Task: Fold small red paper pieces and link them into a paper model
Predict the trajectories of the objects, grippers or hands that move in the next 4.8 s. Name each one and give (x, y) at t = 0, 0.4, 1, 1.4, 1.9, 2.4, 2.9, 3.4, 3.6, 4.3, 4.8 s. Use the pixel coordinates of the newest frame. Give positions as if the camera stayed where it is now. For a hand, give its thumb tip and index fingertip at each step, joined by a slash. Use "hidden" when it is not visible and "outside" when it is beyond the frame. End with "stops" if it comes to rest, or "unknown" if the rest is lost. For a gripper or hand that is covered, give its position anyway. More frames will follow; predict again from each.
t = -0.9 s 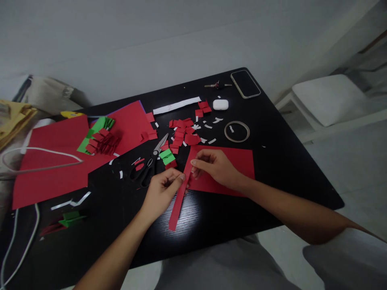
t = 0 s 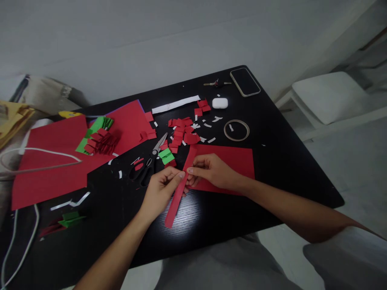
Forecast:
long red paper strip: (181, 187) (181, 187) (178, 190) (180, 189) (180, 192) (183, 205) (185, 208) (183, 208) (184, 201) (185, 188) (184, 186)
left hand: (186, 173)/(185, 179) (185, 173)/(186, 180) (182, 173)/(183, 180) (183, 173)/(183, 180) (182, 173)/(182, 180) (183, 173)/(182, 181) (178, 170)/(178, 178) (181, 170)/(180, 176) (186, 174)/(183, 182) stops
right hand: (185, 171)/(191, 176) (184, 173)/(189, 177) (184, 171)/(189, 177) (185, 173)/(189, 178) (183, 178)/(189, 182) (182, 191)/(190, 193) (183, 197)/(191, 199) (182, 193)/(191, 195) (184, 184)/(190, 187) (186, 171)/(192, 175) (185, 175)/(190, 178)

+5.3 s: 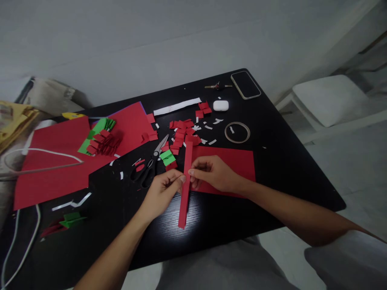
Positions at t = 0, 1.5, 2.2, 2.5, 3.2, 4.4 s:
long red paper strip: (186, 184) (187, 171) (188, 162) (191, 157) (200, 147) (183, 173)
left hand: (186, 176)/(185, 187) (186, 176)/(185, 186) (187, 177)/(187, 188) (188, 178)/(187, 188) (182, 178)/(182, 189) (187, 176)/(188, 173)
right hand: (187, 173)/(191, 176) (186, 182)/(190, 183) (188, 172)/(193, 175) (189, 167)/(195, 170) (196, 151)/(202, 156) (187, 179)/(183, 167)

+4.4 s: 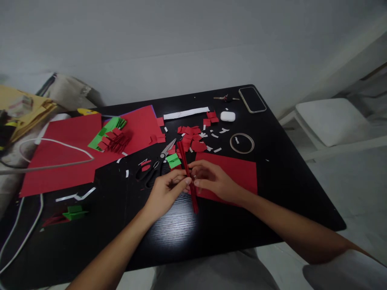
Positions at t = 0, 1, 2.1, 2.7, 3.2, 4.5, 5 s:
long red paper strip: (189, 176) (190, 180) (193, 188) (188, 189) (186, 177) (192, 182) (196, 193)
left hand: (192, 180)/(192, 178) (192, 179)/(187, 180) (195, 188)/(195, 179) (190, 189)/(188, 171) (181, 172)/(175, 173) (189, 179)/(190, 170) (189, 180)/(190, 172)
right hand: (192, 183)/(188, 171) (191, 179)/(193, 177) (198, 167)/(199, 161) (196, 182)/(187, 173) (195, 172)/(189, 175) (194, 172)/(196, 170) (191, 181)/(194, 175)

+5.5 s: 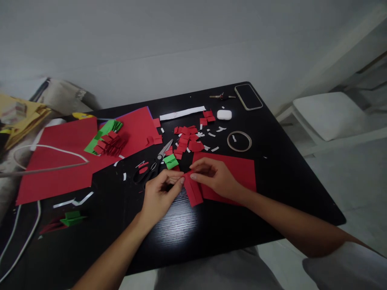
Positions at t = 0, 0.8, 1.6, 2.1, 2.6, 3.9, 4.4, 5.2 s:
long red paper strip: (192, 189) (197, 189) (197, 188) (199, 188) (199, 185) (179, 177) (180, 178) (178, 181)
left hand: (184, 181)/(183, 177) (186, 180)/(186, 175) (186, 182)/(187, 178) (186, 183)/(188, 179) (184, 183)/(188, 177) (161, 170)/(163, 171) (166, 172)/(168, 173) (163, 171)/(164, 172)
right hand: (190, 179)/(190, 171) (190, 177)/(189, 175) (190, 178)/(190, 174) (192, 178)/(189, 176) (191, 177)/(190, 175) (192, 181)/(195, 177) (189, 179)/(191, 178) (189, 189)/(190, 181)

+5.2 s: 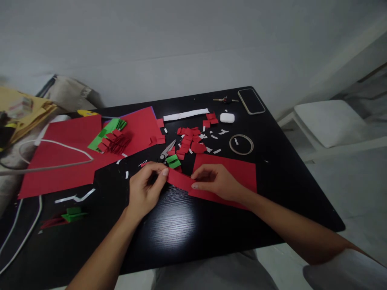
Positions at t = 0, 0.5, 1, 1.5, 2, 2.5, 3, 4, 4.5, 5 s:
left hand: (166, 170)/(167, 171) (166, 170)/(168, 171) (163, 168)/(165, 169) (162, 168)/(163, 169) (162, 167)/(162, 168) (163, 167)/(164, 169) (172, 172)/(173, 174) (183, 179)/(181, 182) (183, 183)/(182, 176) (181, 182)/(180, 179)
right hand: (191, 189)/(192, 181) (192, 184)/(195, 182) (193, 181)/(197, 173) (194, 178)/(200, 170) (194, 177)/(199, 168) (192, 181)/(195, 173) (191, 181)/(192, 178) (192, 184)/(197, 182) (192, 182)/(192, 181) (194, 180)/(192, 181)

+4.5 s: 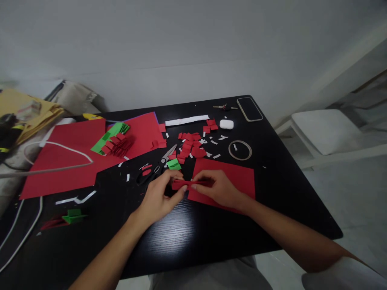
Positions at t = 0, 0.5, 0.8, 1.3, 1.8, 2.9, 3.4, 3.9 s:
left hand: (183, 186)/(182, 180) (181, 186)/(180, 183) (180, 185)/(178, 182) (179, 180)/(177, 180) (175, 176)/(176, 180) (177, 175)/(178, 176) stops

